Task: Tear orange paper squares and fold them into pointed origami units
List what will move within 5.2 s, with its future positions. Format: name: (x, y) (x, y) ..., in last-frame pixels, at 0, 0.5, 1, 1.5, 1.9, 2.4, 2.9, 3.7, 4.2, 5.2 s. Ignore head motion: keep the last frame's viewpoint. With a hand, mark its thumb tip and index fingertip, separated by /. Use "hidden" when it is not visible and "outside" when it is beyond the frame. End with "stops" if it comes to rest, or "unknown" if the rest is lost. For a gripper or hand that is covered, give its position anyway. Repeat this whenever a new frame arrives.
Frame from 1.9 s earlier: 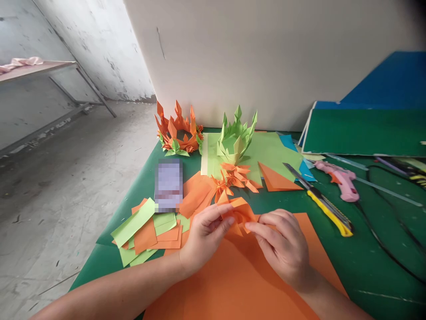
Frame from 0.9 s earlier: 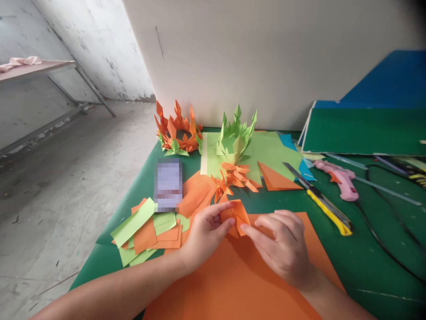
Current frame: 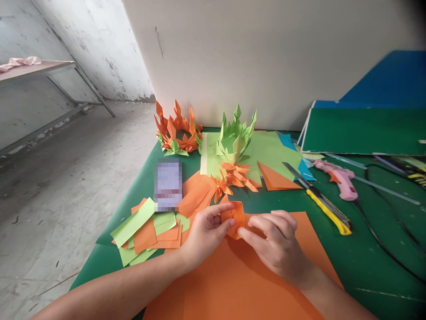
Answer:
small folded orange paper piece: (234, 219) (235, 219) (236, 221) (238, 225) (237, 224) (236, 218) (237, 219) (239, 223) (240, 222) (241, 229)
left hand: (236, 219)/(236, 206) (236, 220)/(238, 208) (237, 222)/(239, 208) (241, 226)/(242, 212) (240, 230)/(241, 211) (236, 222)/(237, 205) (237, 228)/(239, 211) (236, 218)/(231, 218) (232, 212)/(231, 216) (234, 224)/(232, 225)
right hand: (249, 229)/(240, 232) (247, 231)/(239, 234) (249, 225)/(240, 227) (251, 228)/(246, 234) (250, 227)/(243, 228) (257, 221)/(250, 208) (244, 224)/(252, 235) (252, 220)/(256, 229) (253, 217)/(258, 227) (251, 220)/(247, 220)

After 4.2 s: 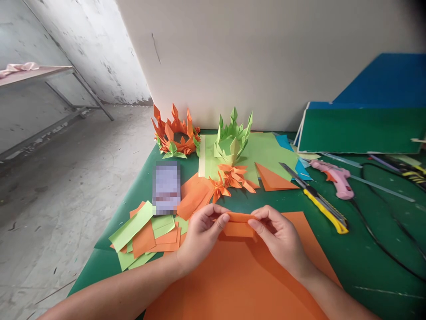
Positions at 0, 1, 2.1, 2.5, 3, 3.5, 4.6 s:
small folded orange paper piece: (238, 224) (239, 230) (231, 232) (234, 231) (234, 231) (231, 231) (234, 234)
left hand: (230, 214)/(229, 218) (232, 226)/(231, 227) (211, 237)/(223, 245) (209, 235)/(219, 245) (211, 236)/(219, 245) (214, 235)/(221, 244) (222, 237)/(232, 236)
right hand: (251, 218)/(256, 228) (249, 222)/(245, 222) (253, 235)/(242, 242) (261, 231)/(257, 244) (262, 233)/(255, 243) (245, 245)/(239, 241) (246, 225)/(236, 222)

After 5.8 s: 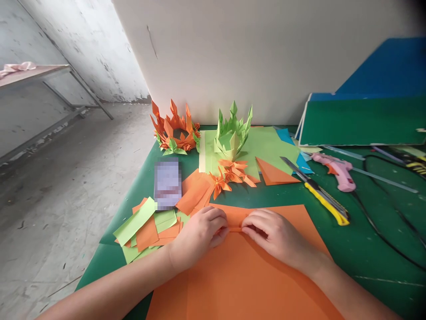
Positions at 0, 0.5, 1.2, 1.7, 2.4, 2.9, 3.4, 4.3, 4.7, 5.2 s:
left hand: (227, 226)/(227, 232) (226, 223)/(222, 231) (224, 220)/(221, 232) (224, 222)/(226, 229) (222, 230)/(235, 234) (229, 222)/(231, 226) (230, 223)/(231, 230) (217, 224)/(220, 233) (207, 234)/(218, 237) (232, 230)/(238, 232)
right hand: (246, 227)/(247, 234) (247, 224)/(247, 232) (247, 224)/(250, 233) (251, 223)/(253, 234) (250, 224)/(240, 216) (246, 216)/(241, 217) (250, 220)/(240, 224) (249, 225)/(242, 226) (251, 228)/(243, 230) (249, 227)/(248, 237)

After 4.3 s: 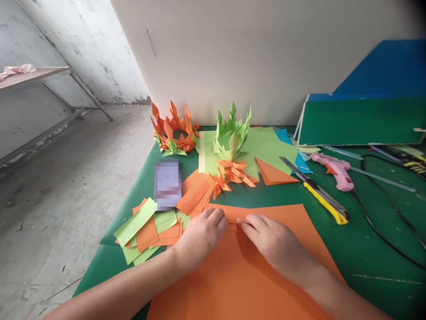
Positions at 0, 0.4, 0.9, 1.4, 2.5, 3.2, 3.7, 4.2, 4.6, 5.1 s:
small folded orange paper piece: (232, 225) (233, 225) (237, 226) (236, 225) (236, 226) (244, 215) (245, 214) (244, 216) (242, 215) (241, 215)
left hand: (217, 224)/(220, 233) (207, 234)/(218, 237) (232, 230)/(238, 232) (230, 229)/(235, 231) (236, 230)/(237, 233) (242, 215)/(230, 220) (244, 214)/(233, 219) (241, 208)/(237, 220) (239, 209)/(234, 220) (240, 211)/(233, 221)
right hand: (248, 225)/(242, 225) (251, 228)/(243, 230) (248, 227)/(248, 237) (253, 225)/(247, 233) (245, 228)/(241, 233) (247, 220)/(242, 199) (250, 217)/(247, 194) (251, 213)/(246, 208) (242, 215)/(241, 211) (242, 214)/(240, 208)

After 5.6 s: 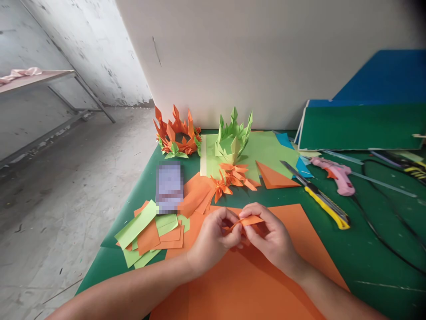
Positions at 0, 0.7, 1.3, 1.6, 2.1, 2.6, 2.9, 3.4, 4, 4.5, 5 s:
small folded orange paper piece: (243, 223) (242, 224) (242, 223) (241, 222) (240, 216) (238, 215) (239, 214) (238, 216) stops
left hand: (245, 222)/(235, 228) (241, 216)/(236, 226) (240, 215)/(234, 226) (241, 217)/(236, 227) (238, 212)/(233, 219) (237, 211)/(234, 218) (237, 210)/(233, 217) (239, 214)/(233, 219) (241, 215)/(241, 209) (240, 215)/(238, 208) (237, 211)/(237, 207)
right hand: (246, 223)/(243, 220) (246, 222)/(244, 221) (245, 220)/(243, 220) (244, 220)/(243, 220) (246, 220)/(252, 215) (247, 218)/(252, 224) (245, 216)/(251, 211) (245, 217)/(247, 223) (246, 220)/(245, 223) (242, 221)/(242, 215) (243, 223)/(238, 216)

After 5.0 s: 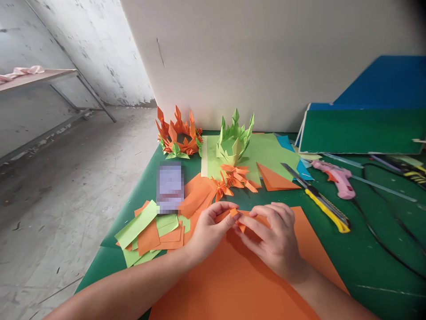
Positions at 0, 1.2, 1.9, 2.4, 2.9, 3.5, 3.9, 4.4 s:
small folded orange paper piece: (236, 218) (237, 221) (235, 225) (234, 226) (235, 227) (234, 229) (235, 228) (239, 222)
left hand: (239, 212)/(238, 209) (243, 217)/(239, 217) (237, 222)/(239, 222) (234, 230)/(237, 218) (240, 223)/(239, 223) (236, 232)/(237, 221) (241, 224)/(236, 220) (243, 220)/(242, 215)
right hand: (243, 224)/(239, 217) (249, 223)/(245, 220) (246, 226)/(245, 222) (247, 226)/(247, 221) (247, 227)/(247, 223) (248, 227)/(244, 223) (248, 227)/(245, 223) (249, 224)/(245, 215)

